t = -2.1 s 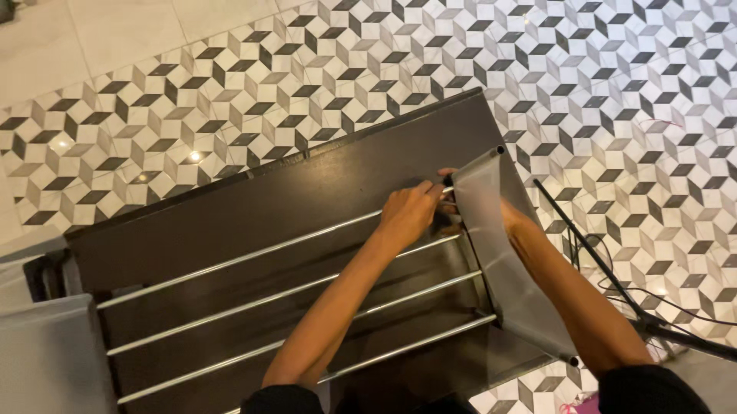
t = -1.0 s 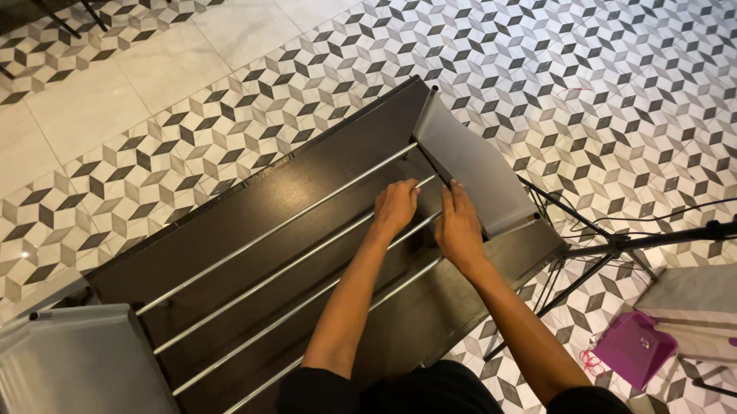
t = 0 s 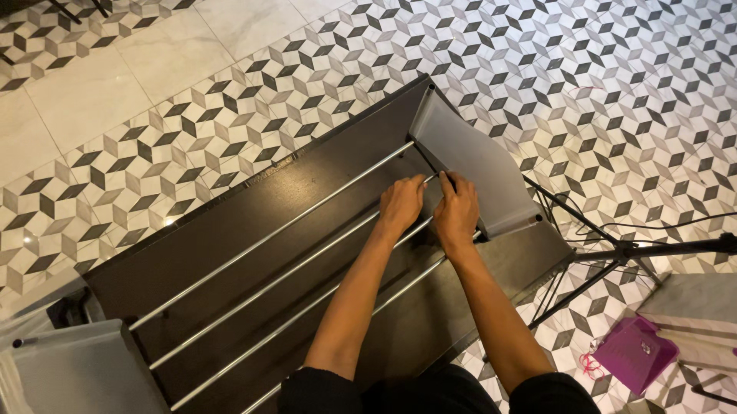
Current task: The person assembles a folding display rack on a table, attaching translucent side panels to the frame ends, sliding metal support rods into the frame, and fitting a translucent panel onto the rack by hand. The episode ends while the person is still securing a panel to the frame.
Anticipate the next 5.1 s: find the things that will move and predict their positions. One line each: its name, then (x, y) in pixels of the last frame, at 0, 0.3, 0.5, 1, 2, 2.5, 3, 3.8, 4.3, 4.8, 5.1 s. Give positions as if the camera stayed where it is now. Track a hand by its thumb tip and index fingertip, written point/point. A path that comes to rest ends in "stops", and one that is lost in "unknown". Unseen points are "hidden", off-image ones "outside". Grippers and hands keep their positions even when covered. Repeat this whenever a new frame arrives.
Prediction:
rack frame with four metal rods: (294, 293) (298, 300) (300, 303) (300, 309) (303, 315) (304, 315) (300, 313) (295, 305) stops
left hand: (424, 182)/(422, 180) (423, 185)/(422, 181) (422, 185)/(421, 182) (422, 185)/(421, 186) (406, 172)/(405, 174) (417, 183)/(415, 179) (416, 182)/(415, 180) (419, 184)/(420, 178) (417, 184)/(418, 180) stops

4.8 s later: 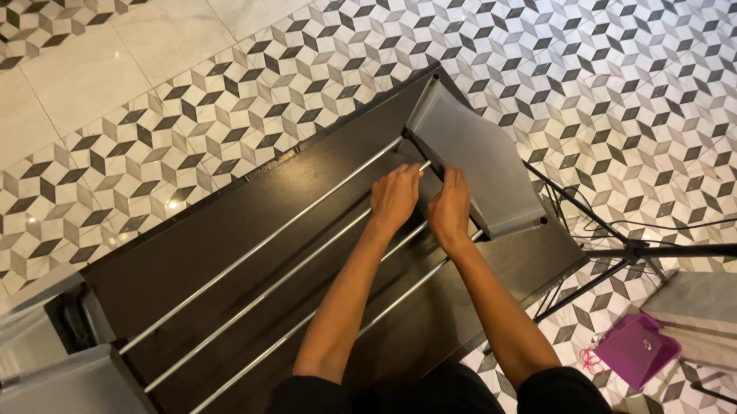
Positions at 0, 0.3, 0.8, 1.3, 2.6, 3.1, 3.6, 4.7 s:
translucent side panel with black bracket: (474, 158) (474, 160) (473, 161) (469, 165) (466, 169) stops
left hand: (418, 174)/(417, 174) (420, 178)/(419, 178) (419, 180)/(420, 177) (425, 185)/(413, 177) (412, 193)/(405, 196) stops

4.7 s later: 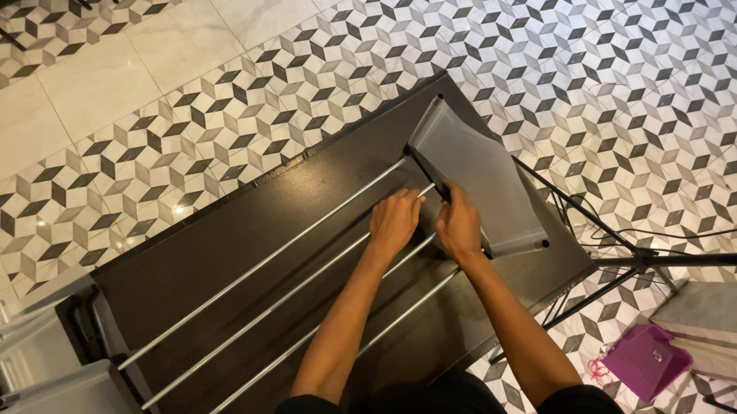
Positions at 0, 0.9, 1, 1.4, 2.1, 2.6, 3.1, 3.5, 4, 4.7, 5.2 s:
rack frame with four metal rods: (294, 313) (294, 311) (294, 310) (290, 298) (293, 307) (293, 307) (291, 301) (293, 307) (289, 303) stops
left hand: (422, 196)/(417, 199) (423, 196)/(418, 200) (423, 196)/(419, 198) (428, 193)/(422, 198) (426, 200)/(409, 206) (424, 197)/(409, 206) (424, 195)/(409, 196) (426, 197)/(407, 208) (427, 192)/(409, 210) (428, 194)/(411, 207) (409, 170)/(398, 158)
right hand: (447, 203)/(447, 181) (448, 202)/(448, 181) (448, 202)/(448, 180) (450, 203)/(452, 180) (447, 201)/(449, 178) (448, 203)/(450, 180) (447, 202)/(450, 178) (447, 203)/(449, 180) (446, 205)/(447, 180) (443, 205)/(440, 186) (430, 191)/(424, 166)

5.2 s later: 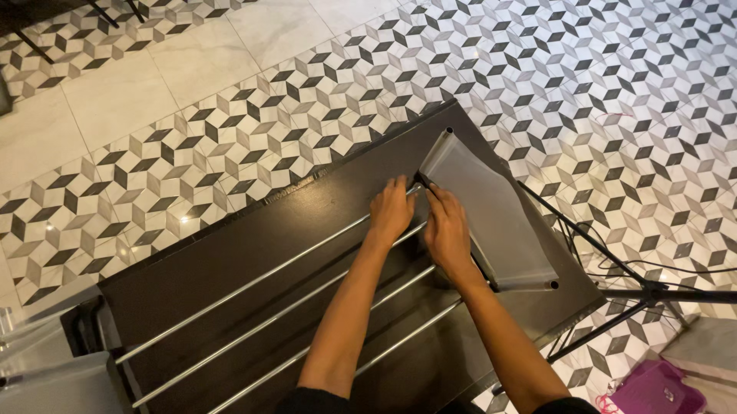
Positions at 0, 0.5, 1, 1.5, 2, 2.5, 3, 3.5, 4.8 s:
rack frame with four metal rods: (290, 322) (293, 327) (297, 331) (297, 334) (295, 331) (304, 340) (303, 342) (302, 342) (288, 334)
left hand: (414, 194)/(404, 182) (413, 198)/(412, 186) (412, 198)/(414, 186) (411, 201)/(416, 186) (415, 206)/(421, 189) (410, 199)/(411, 189) (410, 190)/(409, 185) (411, 194)/(409, 188) (402, 194)/(393, 200)

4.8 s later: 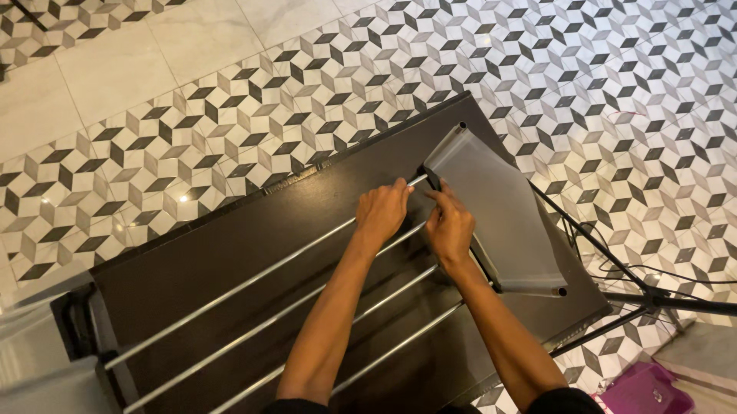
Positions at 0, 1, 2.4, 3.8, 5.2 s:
rack frame with four metal rods: (288, 322) (293, 319) (306, 311) (321, 311) (355, 282)
translucent side panel with black bracket: (495, 215) (493, 223) (496, 220) (535, 231) (535, 231)
left hand: (410, 187)/(400, 192) (404, 199)/(400, 188) (402, 199)/(398, 190) (402, 229)/(384, 199) (326, 370)/(315, 351)
right hand: (441, 205)/(431, 191) (406, 187)/(403, 165) (420, 194)/(416, 175) (431, 237)/(438, 212) (406, 307)/(400, 282)

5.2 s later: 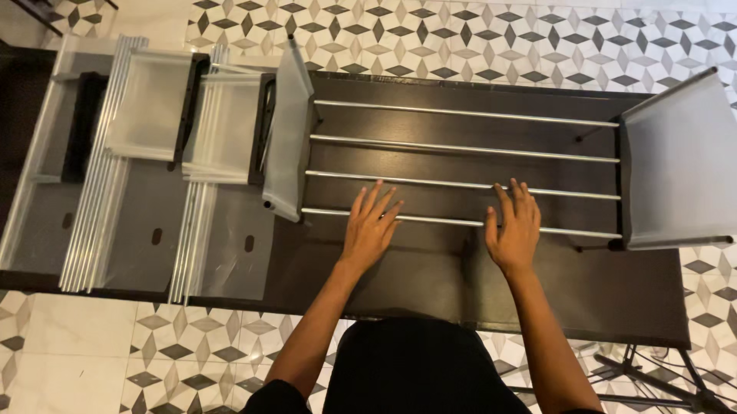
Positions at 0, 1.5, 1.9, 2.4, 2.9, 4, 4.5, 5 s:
translucent side panel with black bracket: (679, 167) (691, 162) (692, 158) (699, 165) (689, 150) stops
left hand: (400, 222)/(402, 202) (317, 181)/(318, 185) (311, 181)/(315, 178) (317, 184)/(318, 183) (374, 263)/(347, 241) (419, 309)/(406, 282) (379, 336)/(369, 304) (308, 328)/(292, 299)
right hand: (490, 209)/(498, 186) (419, 195)/(418, 173) (430, 204)/(437, 179) (466, 217)/(488, 186) (474, 261)/(493, 234) (475, 306)/(482, 280) (462, 296)/(472, 276) (357, 299)/(365, 279)

